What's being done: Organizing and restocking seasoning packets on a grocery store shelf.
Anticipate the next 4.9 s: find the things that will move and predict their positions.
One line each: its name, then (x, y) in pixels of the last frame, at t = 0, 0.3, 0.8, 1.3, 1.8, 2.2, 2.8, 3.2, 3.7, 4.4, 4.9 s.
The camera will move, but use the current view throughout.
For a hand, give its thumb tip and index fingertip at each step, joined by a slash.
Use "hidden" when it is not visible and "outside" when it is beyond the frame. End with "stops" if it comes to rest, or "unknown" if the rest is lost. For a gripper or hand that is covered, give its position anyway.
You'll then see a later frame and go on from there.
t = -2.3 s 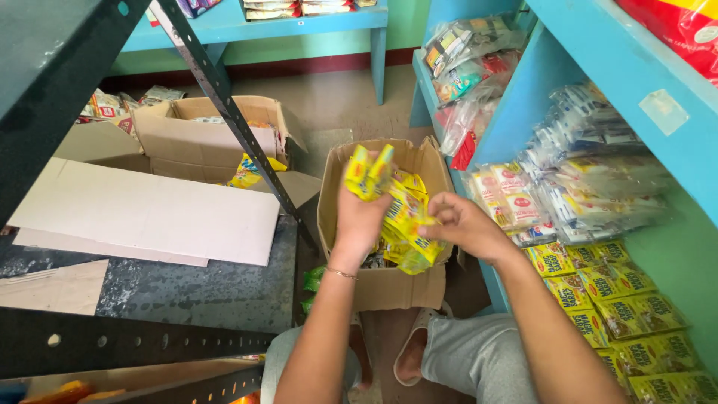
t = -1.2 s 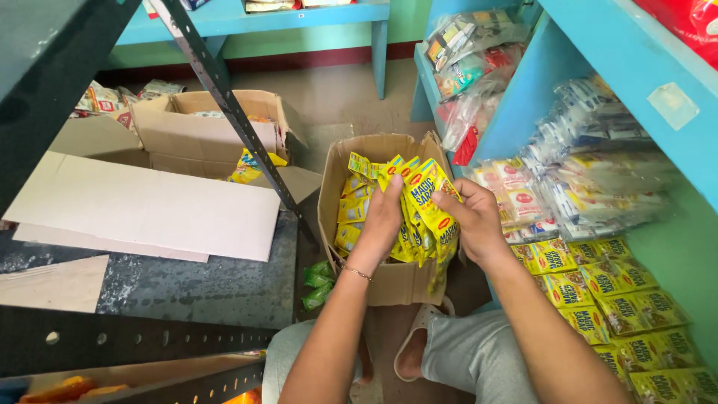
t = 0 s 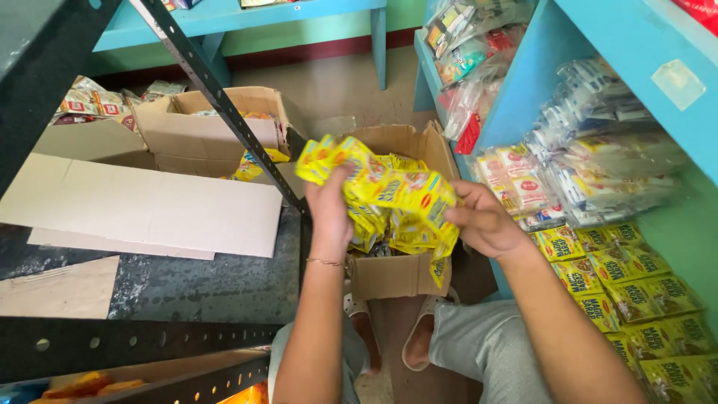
yellow Magic Sarap sachet strip bundle: (376, 193) (414, 208) (411, 209) (377, 180) (408, 196) (424, 210) (416, 212) (415, 212) (411, 209) (375, 186) (393, 200)
left hand: (348, 166)/(334, 146) (408, 188)/(412, 175) (412, 193)/(407, 174) (348, 160)/(343, 148) (414, 192)/(393, 167) (446, 207)/(416, 176) (429, 193)/(414, 175) (431, 190)/(405, 172) (416, 180)/(395, 167) (302, 159)/(341, 149) (353, 158)/(376, 154)
right hand: (443, 218)/(424, 201) (451, 195)/(438, 174) (429, 200)/(426, 190) (474, 195)/(450, 171) (471, 175)/(468, 167) (453, 177)/(457, 173) (445, 181)/(420, 176) (437, 182)/(445, 183) (425, 200)/(433, 180) (490, 172)/(495, 160) (439, 194)/(449, 178)

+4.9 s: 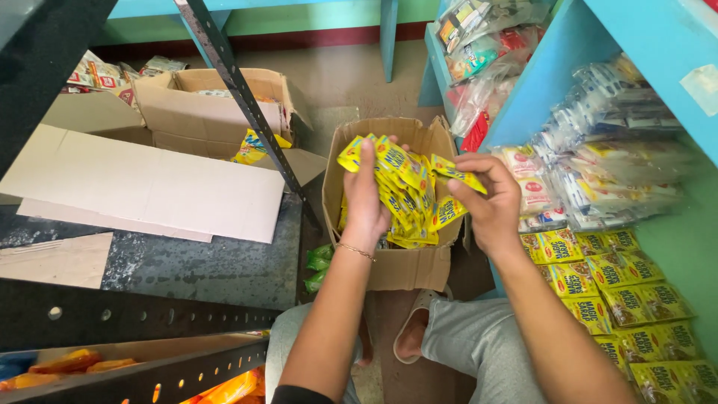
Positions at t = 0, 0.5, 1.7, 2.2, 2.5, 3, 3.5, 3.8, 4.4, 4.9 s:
yellow Magic Sarap sachet strip bundle: (404, 189) (434, 194) (439, 191) (437, 195) (425, 197) (374, 166) (458, 180) (596, 327) (608, 402) outside
left hand: (365, 143)/(388, 140) (434, 170)/(432, 159) (428, 164)/(432, 156) (431, 181)/(423, 165) (460, 188)/(433, 165) (366, 155)/(393, 141) (469, 193)/(482, 175) (567, 350)/(562, 287) outside outside/(629, 372)
right hand: (452, 184)/(463, 168) (453, 180)/(469, 166) (449, 199)/(448, 160) (435, 202)/(442, 167) (445, 217)/(448, 182) (437, 205)/(432, 171) (486, 213)/(484, 187) (638, 345)/(651, 333) outside outside

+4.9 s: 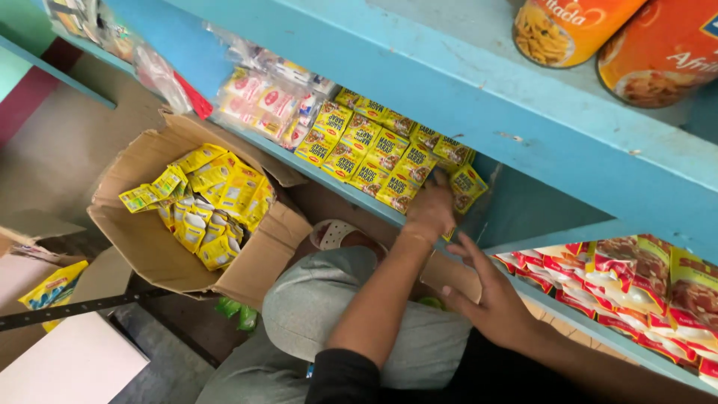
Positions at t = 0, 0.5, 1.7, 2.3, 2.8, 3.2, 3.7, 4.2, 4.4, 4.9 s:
yellow Magic Sarap sachet strip bundle: (458, 196) (441, 196) (423, 194) (430, 186) (430, 186) hidden hidden hidden hidden hidden
left hand: (447, 215)/(433, 171) (450, 196)/(447, 169) (444, 194)/(452, 168) (454, 215)/(413, 159) (194, 213)/(149, 197) (148, 273)/(131, 269) (94, 250)/(100, 250) (65, 275)/(52, 270) (61, 274)/(51, 269) (56, 266)/(47, 257)
right hand: (445, 292)/(461, 233) (453, 287)/(454, 254) (453, 284)/(451, 257) (441, 283)/(439, 255) (247, 269)/(236, 241) (136, 271)/(130, 250) (207, 243)/(203, 230) (217, 241)/(224, 232) (190, 254)/(191, 248) (202, 271)/(195, 270)

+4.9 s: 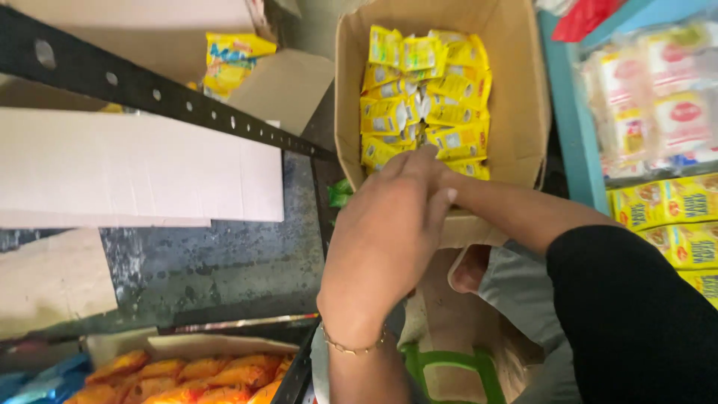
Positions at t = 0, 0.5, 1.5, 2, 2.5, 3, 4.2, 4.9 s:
yellow Magic Sarap sachet strip: hidden (525, 245) (593, 282) outside (699, 361) (694, 402) outside (574, 382)
left hand: (449, 193)/(430, 151) (607, 269)/(505, 164) (593, 324)/(560, 292) outside (675, 363)/(630, 312) outside outside outside
right hand: (400, 190)/(392, 179) (535, 257)/(536, 240) (566, 339)/(560, 262) (669, 298)/(674, 272) outside outside outside (611, 384)/(583, 331)

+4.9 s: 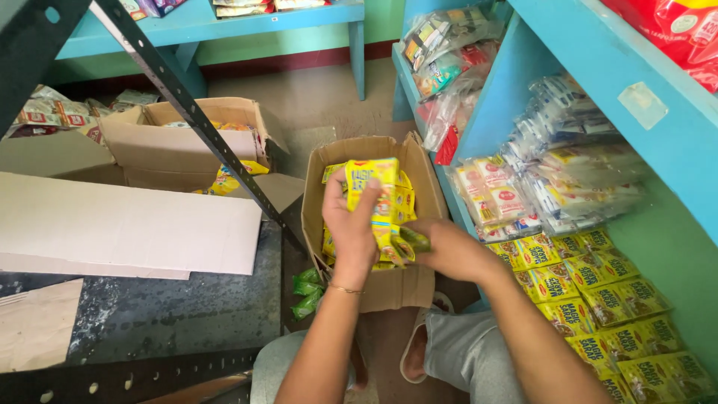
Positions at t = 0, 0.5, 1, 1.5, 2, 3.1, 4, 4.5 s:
yellow Magic Sarap sachet strip: (378, 208) (360, 219) (352, 209) (399, 210) (389, 222) (354, 205) (371, 208) (363, 206)
left hand: (378, 182)/(364, 174) (321, 176)/(320, 173) (302, 169)/(304, 167) (392, 185)/(387, 179) (394, 188)/(391, 181) (316, 183)/(339, 158) (328, 189)/(350, 179) (319, 187)/(339, 176)
right hand: (419, 250)/(401, 221) (417, 244)/(394, 216) (416, 237)/(394, 206) (429, 194)/(428, 178) (408, 221)/(401, 193) (415, 238)/(403, 230) (469, 185)/(415, 169) (421, 208)/(412, 184)

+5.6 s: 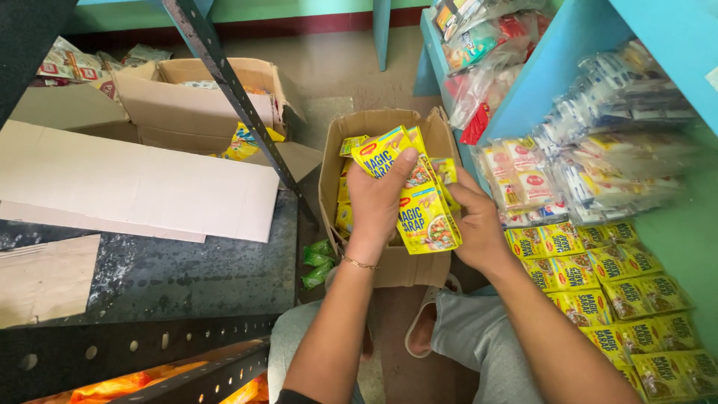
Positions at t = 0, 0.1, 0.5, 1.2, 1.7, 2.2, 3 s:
yellow Magic Sarap sachet strip: (412, 191) (405, 186) (397, 189) (388, 188) (409, 194) (398, 192) (378, 195)
left hand: (410, 151)/(406, 144) (401, 147)/(400, 140) (380, 142)/(390, 141) (320, 141)/(376, 141) (382, 144)/(410, 154) (359, 144)/(386, 147) (328, 136)/(374, 158)
right hand: (424, 214)/(421, 185) (418, 226)/(415, 195) (439, 214)/(433, 206) (422, 222)/(416, 212) (418, 239)/(417, 224) (415, 243)/(414, 221) (440, 220)/(427, 210)

